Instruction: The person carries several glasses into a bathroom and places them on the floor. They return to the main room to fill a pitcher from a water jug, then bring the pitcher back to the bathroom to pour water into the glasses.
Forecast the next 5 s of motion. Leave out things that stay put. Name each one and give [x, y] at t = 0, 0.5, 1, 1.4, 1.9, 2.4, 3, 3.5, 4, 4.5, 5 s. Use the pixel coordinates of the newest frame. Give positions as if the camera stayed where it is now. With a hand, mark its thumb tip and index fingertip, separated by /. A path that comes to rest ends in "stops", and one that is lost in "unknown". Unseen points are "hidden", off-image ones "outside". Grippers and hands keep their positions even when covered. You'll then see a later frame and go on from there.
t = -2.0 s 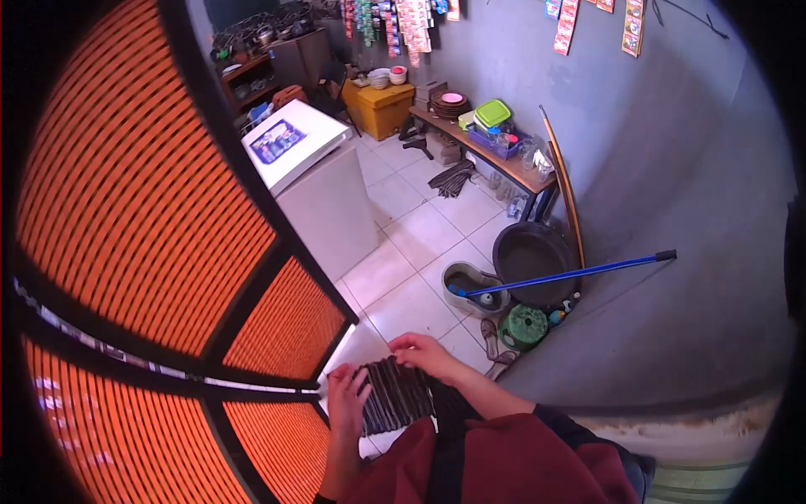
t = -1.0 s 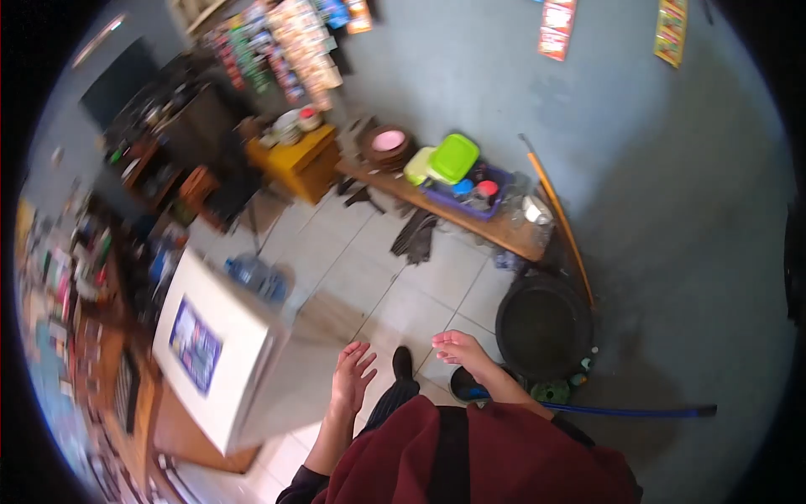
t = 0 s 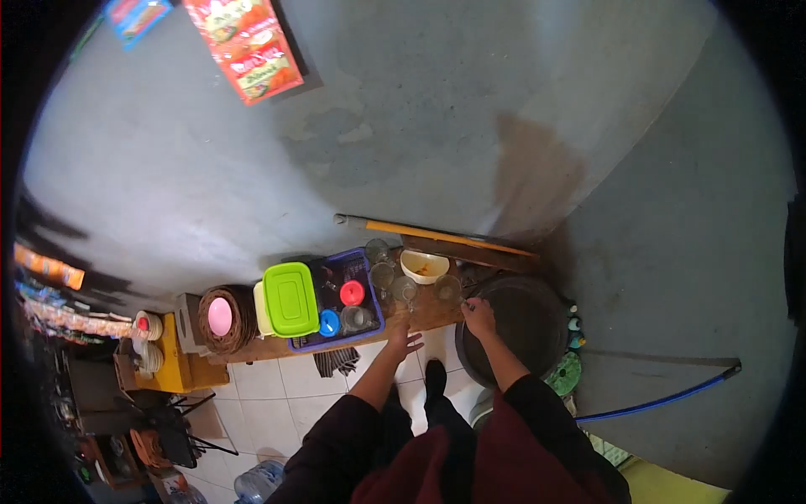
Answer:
clear glass mug: [403, 292] [404, 295] [414, 329] [484, 379] outside outside [668, 503] [700, 467] [703, 412] [669, 398] [658, 407]
clear patterned glass mug: [448, 290] [449, 292] [493, 366] [525, 487] outside outside outside [693, 492] [693, 437] [664, 411] [654, 418]
left hand: [410, 316]/[409, 320] [409, 297]/[415, 307] [406, 336]/[404, 346] [471, 379]/[458, 380] outside outside [663, 502]/outside [694, 468]/[693, 475] [696, 414]/[697, 418] [663, 400]/[662, 405] [652, 409]/[649, 411]
right hand: [462, 306]/[468, 300] [445, 297]/[464, 298] [493, 376]/[486, 379] [517, 496]/[505, 487] outside outside outside [688, 496]/[683, 499] [688, 441]/[686, 441] [659, 412]/[655, 413] [649, 418]/[645, 417]

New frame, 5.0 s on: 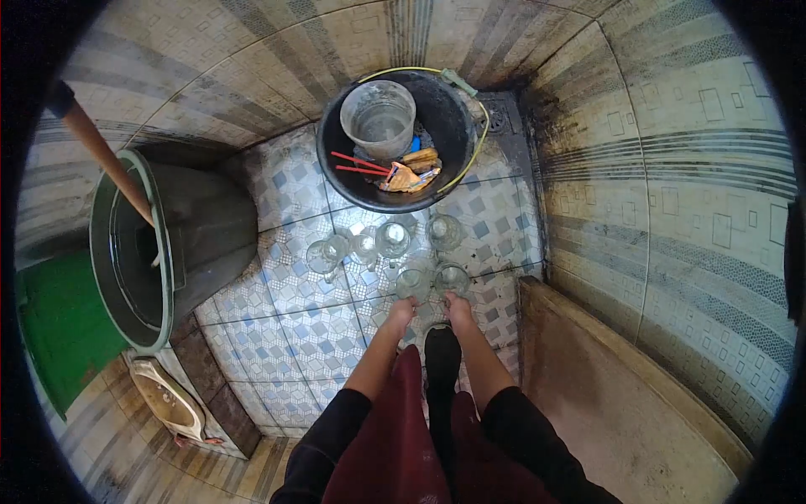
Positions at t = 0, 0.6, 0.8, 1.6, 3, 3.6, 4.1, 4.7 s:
left hand: [415, 295]/[418, 299] [417, 296]/[414, 297] [405, 363]/[408, 347] unknown
right hand: [446, 291]/[441, 293] [459, 297]/[464, 296] [493, 341]/[496, 328] unknown

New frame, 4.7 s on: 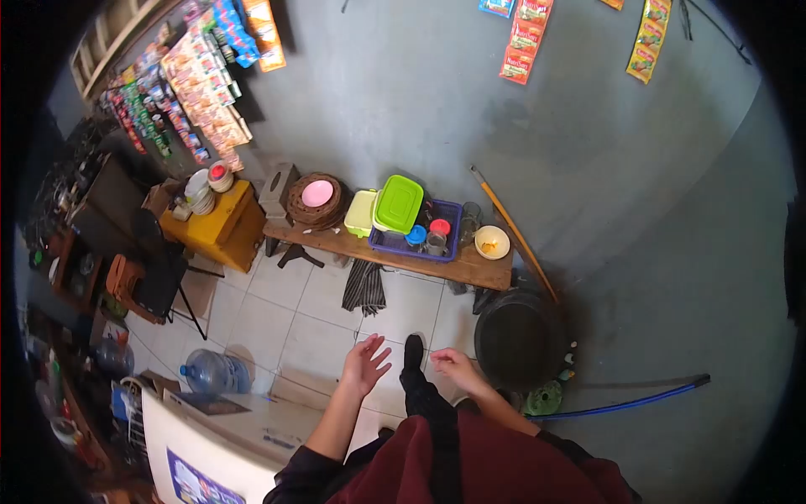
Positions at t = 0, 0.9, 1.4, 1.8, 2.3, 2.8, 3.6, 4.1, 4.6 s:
round blue cup lid: [416, 234] [420, 232] [418, 227] [418, 216] [412, 204] [387, 217] [263, 229] [157, 253] [121, 247]
glass mug with tea residue: [414, 246] [424, 216] [420, 219] [419, 204] [419, 192] [429, 182] [242, 173] [134, 226] [103, 228]
left hand: [367, 341]/[376, 335] [414, 239]/[416, 233] [411, 229]/[416, 226] [413, 217]/[415, 213] [408, 204]/[409, 203] [383, 215]/[390, 217] [257, 219]/[272, 214] [152, 252]/[160, 251] [120, 247]/[122, 247]
right hand: [437, 361]/[432, 356] [421, 251]/[429, 246] [422, 249]/[424, 247] [420, 240]/[423, 241] [421, 237]/[422, 240] [428, 223]/[426, 229] [275, 186]/[277, 202] [165, 237]/[170, 243] [127, 242]/[133, 242]

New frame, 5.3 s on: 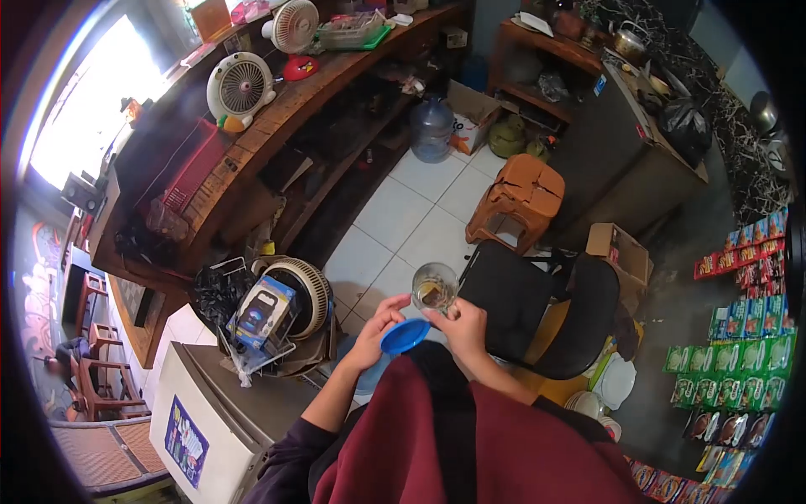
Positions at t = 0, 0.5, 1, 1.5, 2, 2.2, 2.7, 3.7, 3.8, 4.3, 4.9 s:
round blue cup lid: [405, 336] [400, 226] [439, 96] [456, 59] [474, 10] [480, 6] [481, 43] [530, 96] [535, 123] [527, 239] [448, 411]
glass mug with tea residue: [435, 287] [412, 180] [453, 75] [466, 47] [483, 44] [488, 44] [504, 46] [518, 113] [510, 131] [464, 278] [371, 395]
left hand: [403, 326]/[403, 331] [391, 216]/[397, 220] [438, 87]/[441, 95] [456, 54]/[462, 57] [474, 7]/[478, 9] [478, 2]/[483, 5] [479, 39]/[480, 43] [531, 90]/[533, 98] [538, 118]/[539, 126] [536, 233]/[533, 245] [458, 413]/[446, 419]
right hand: [429, 310]/[458, 322] [408, 198]/[436, 207] [448, 84]/[466, 92] [463, 51]/[478, 58] [482, 46]/[487, 49] [488, 47]/[493, 51] [504, 50]/[509, 51] [501, 105]/[499, 116] [493, 122]/[487, 132] [452, 256]/[427, 258] [371, 372]/[347, 361]

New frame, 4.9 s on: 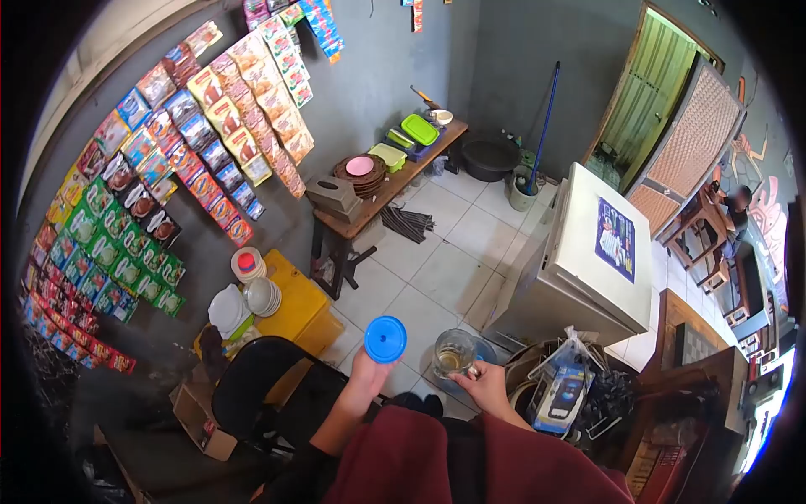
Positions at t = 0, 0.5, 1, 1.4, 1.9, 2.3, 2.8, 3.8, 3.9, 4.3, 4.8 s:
round blue cup lid: [385, 339] [378, 242] [397, 161] [476, 120] [531, 111] [579, 109] [622, 117] [628, 111] [624, 112] [604, 130] [589, 157]
glass mug with tea residue: [453, 353] [450, 251] [451, 183] [507, 146] [562, 123] [599, 122] [635, 128] [640, 122] [635, 122] [609, 143] [593, 168]
left hand: [376, 336]/[387, 332] [371, 242]/[379, 244] [392, 163]/[399, 164] [472, 119]/[478, 123] [527, 110]/[531, 114] [577, 107]/[580, 111] [621, 115]/[623, 119] [627, 111]/[628, 112] [622, 111]/[623, 113] [601, 130]/[602, 132] [587, 158]/[587, 158]
right hand: [454, 375]/[476, 381] [447, 264]/[465, 273] [447, 189]/[460, 197] [502, 148]/[511, 156] [558, 122]/[563, 129] [595, 121]/[598, 126] [634, 128]/[637, 133] [643, 123]/[643, 126] [638, 122]/[639, 126] [610, 141]/[608, 144] [593, 166]/[591, 168]

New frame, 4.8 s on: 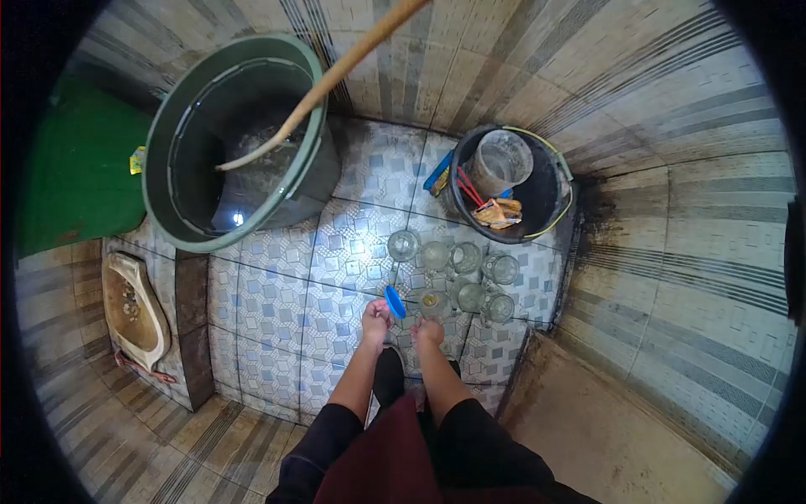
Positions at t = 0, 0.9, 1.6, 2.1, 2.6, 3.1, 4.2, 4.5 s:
round blue cup lid: [395, 302] [412, 279] [412, 279] [412, 279] hidden hidden hidden hidden
glass mug with tea residue: [432, 304] [458, 297] hidden hidden hidden hidden hidden hidden
right hand: [423, 316]/[419, 316] [512, 314]/[515, 302] unknown

